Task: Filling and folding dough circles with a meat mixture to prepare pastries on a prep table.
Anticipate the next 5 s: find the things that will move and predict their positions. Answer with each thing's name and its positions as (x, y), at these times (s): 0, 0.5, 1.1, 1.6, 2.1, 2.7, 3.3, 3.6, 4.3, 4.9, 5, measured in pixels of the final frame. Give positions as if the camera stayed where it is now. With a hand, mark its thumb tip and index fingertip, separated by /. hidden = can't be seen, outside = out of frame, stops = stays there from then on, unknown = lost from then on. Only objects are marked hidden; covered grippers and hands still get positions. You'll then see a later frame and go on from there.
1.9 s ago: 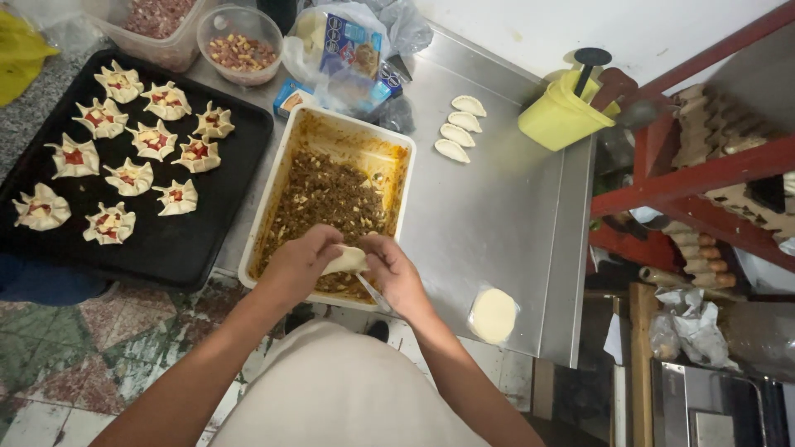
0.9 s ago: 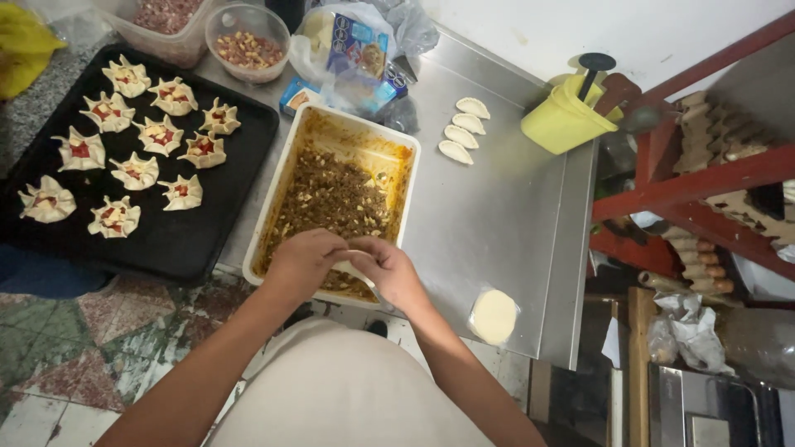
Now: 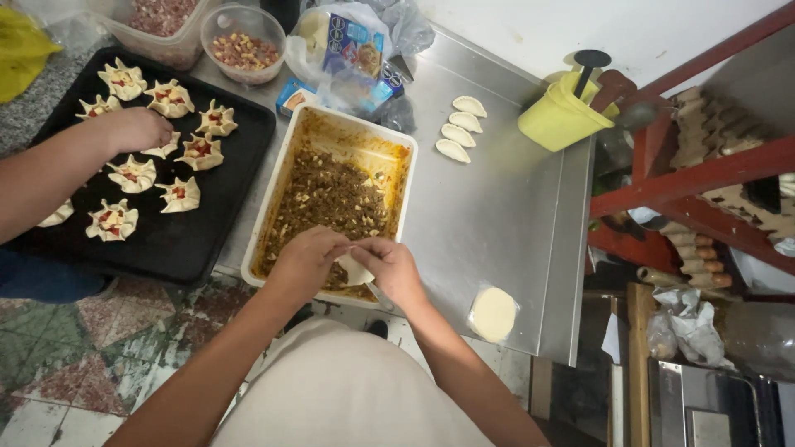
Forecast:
crimped meat pastry: (354, 269) (351, 271) (350, 272) (342, 286) (342, 276) (341, 274) (338, 274) (335, 274) (334, 259) (329, 251) (325, 251)
left hand: (343, 243)/(347, 242) (346, 242)/(349, 239) (357, 260)/(359, 256) (352, 267)/(354, 271) (344, 247)/(351, 253) (339, 246)/(345, 251) (331, 244)/(337, 249) (328, 244)/(335, 248) (347, 271)/(328, 240) (342, 264)/(320, 231) (344, 259)/(318, 229)
right hand: (351, 248)/(346, 245) (350, 249)/(349, 235) (365, 251)/(365, 239) (360, 261)/(357, 248) (347, 259)/(351, 248) (348, 261)/(352, 250) (349, 261)/(356, 246) (346, 264)/(353, 256) (344, 259)/(353, 247) (346, 256)/(352, 248) (340, 261)/(344, 253)

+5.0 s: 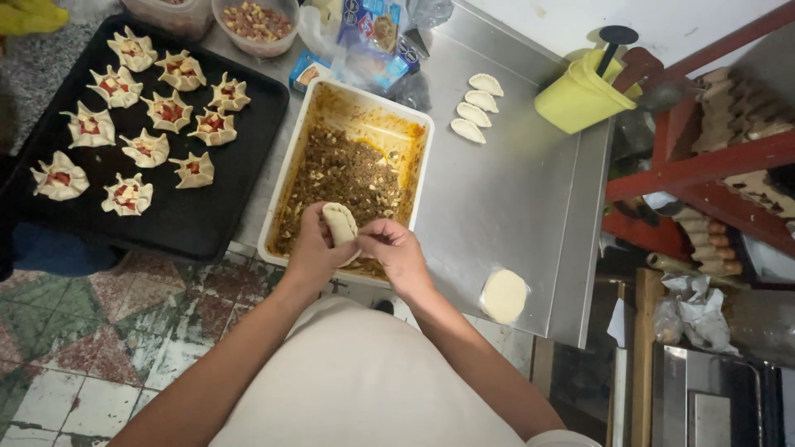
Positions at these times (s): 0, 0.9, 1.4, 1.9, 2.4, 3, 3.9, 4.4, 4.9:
crimped meat pastry: (340, 228) (341, 228) (342, 224) (339, 222) (334, 219) (338, 217) (439, 211) (461, 145) (471, 151)
left hand: (360, 237)/(333, 207) (356, 244)/(330, 210) (358, 245)/(330, 206) (357, 241)/(329, 203) (350, 238)/(316, 203) (350, 227)/(331, 201) (393, 232)/(385, 206) unknown
right hand: (355, 239)/(360, 231) (359, 237)/(368, 224) (361, 237)/(370, 227) (358, 240)/(365, 231) (357, 244)/(365, 239) (363, 237)/(374, 228) (435, 220)/(439, 202) (456, 149)/(462, 140) (485, 192)/(489, 182)

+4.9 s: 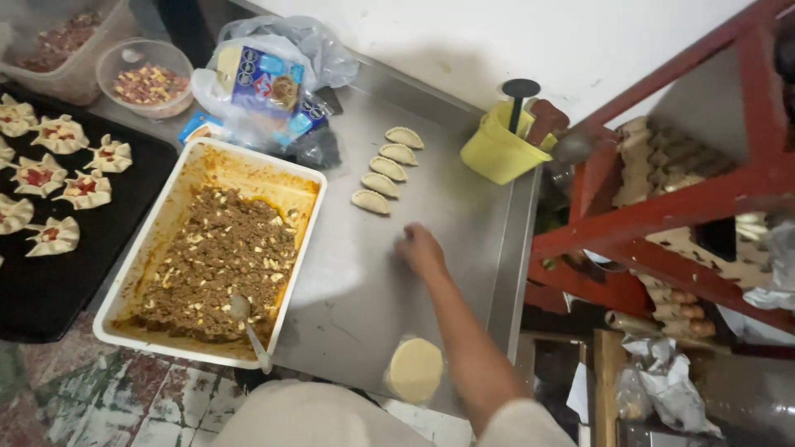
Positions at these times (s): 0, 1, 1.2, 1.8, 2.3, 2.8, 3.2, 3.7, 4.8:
stack of dough circles: (415, 370) (402, 320) (402, 307) (406, 304) (408, 308) (406, 312) (402, 312) (396, 314) (401, 339)
single dough circle: hidden (408, 324) (408, 311) (413, 308) (414, 311) (413, 313) (405, 311) (400, 311) (371, 298)
left hand: (89, 426)/(81, 424) (385, 353)/(398, 341) (389, 351)/(398, 332) (391, 345)/(390, 338) (394, 331)/(391, 324) (401, 347)/(405, 342) (399, 348)/(393, 341) (386, 338)/(393, 320) (360, 292)/(360, 292)
right hand: (399, 246)/(407, 235) (430, 313)/(408, 305) (457, 301)/(406, 288) (462, 305)/(415, 288) (439, 318)/(417, 292) (424, 325)/(413, 302) (402, 343)/(413, 304) (397, 345)/(407, 306) (419, 361)/(421, 331)

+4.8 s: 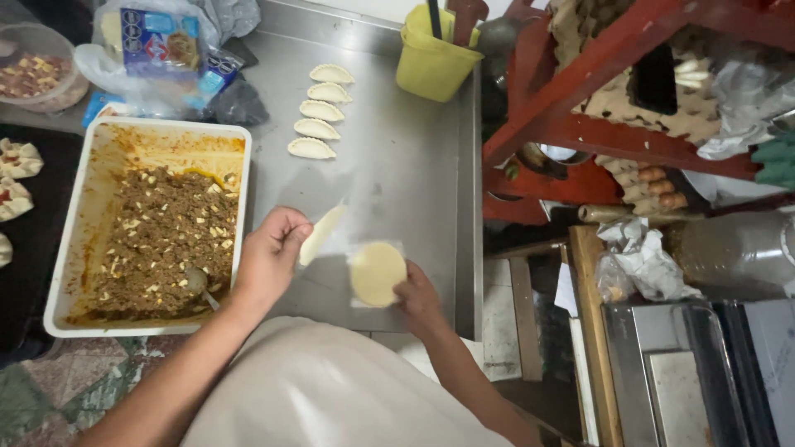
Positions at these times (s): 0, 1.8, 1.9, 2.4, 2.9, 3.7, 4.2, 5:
stack of dough circles: (378, 274) (396, 287) stops
single dough circle: (322, 233) (418, 351) (409, 333) (179, 319) (98, 410) (59, 383) (72, 358) (117, 242)
metal spoon: (205, 292) (205, 292) (205, 292) (215, 288) (224, 285) (186, 295) (190, 284) (105, 272)
clear plastic separator sheet: (325, 231) (193, 87) (174, 88) (174, 88) hidden hidden hidden hidden
left hand: (308, 229)/(309, 230) (188, 104)/(192, 96) (186, 117)/(190, 100) (168, 317)/(186, 264) (45, 407)/(98, 373) (4, 374)/(48, 357) (15, 364)/(51, 342) (59, 235)/(107, 224)
right hand: (397, 289)/(395, 263) (425, 349)/(436, 340) (415, 337)/(426, 325) (230, 292)/(221, 256) (244, 304)/(251, 287) (199, 299)/(200, 298) (206, 283)/(197, 278) (134, 299)/(123, 270)

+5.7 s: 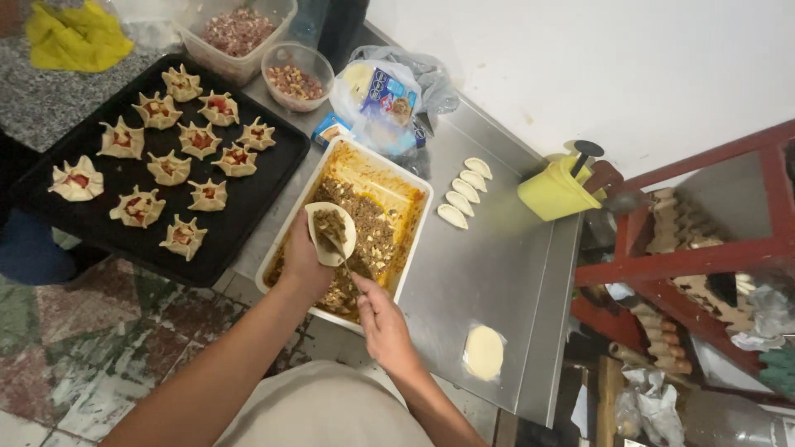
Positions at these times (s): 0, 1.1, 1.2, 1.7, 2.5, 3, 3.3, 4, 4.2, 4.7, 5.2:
single dough circle: (330, 233) (311, 246) (318, 245) (317, 241) (305, 238) (302, 237) (322, 255) (346, 264) (350, 272) (342, 276) (333, 279)
metal spoon: (344, 258) (356, 261) (350, 261) (339, 262) (366, 283) (367, 297) (376, 326) stops
left hand: (302, 210)/(325, 207) (276, 230)/(305, 225) (283, 230)/(314, 226) (288, 217)/(308, 222) (275, 217)/(298, 219) (269, 216)/(301, 212) (297, 223)/(338, 225) (335, 251)/(346, 237) (340, 261)/(350, 248) (333, 265)/(346, 254) (319, 259)/(326, 258)
right hand: (361, 297)/(355, 273) (370, 300)/(363, 276) (356, 296)/(348, 271) (352, 292)/(344, 267) (387, 315)/(379, 300) (393, 321)/(387, 316) (370, 275)/(368, 272) (353, 267)/(359, 263) (354, 265)/(366, 263) (356, 268)/(359, 262) (355, 276)/(357, 267)

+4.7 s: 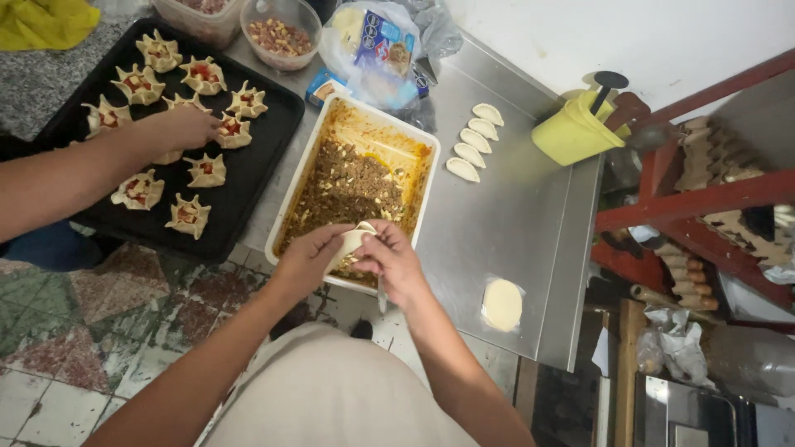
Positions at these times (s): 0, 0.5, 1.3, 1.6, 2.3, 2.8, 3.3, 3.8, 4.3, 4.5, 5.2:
single dough circle: (350, 245) (342, 248) (352, 250) (364, 246) (365, 255) (362, 262) (363, 256) (358, 258) (346, 276) (347, 279) (392, 269)
left hand: (340, 235)/(352, 222) (325, 230)/(333, 228) (349, 237)/(351, 231) (354, 240)/(355, 230) (355, 231)/(361, 228) (357, 233)/(359, 231) (358, 232)/(353, 213) (354, 244)/(360, 234) (354, 261)/(355, 261) (354, 255)/(357, 261) (399, 242)/(401, 248)
right hand: (364, 235)/(367, 228) (364, 243)/(365, 233) (367, 245)/(362, 243) (375, 238)/(369, 236) (365, 246)/(367, 234) (365, 242)/(364, 242) (368, 238)/(366, 237) (368, 239)/(367, 240) (359, 254)/(356, 232) (360, 254)/(359, 240) (396, 251)/(402, 237)

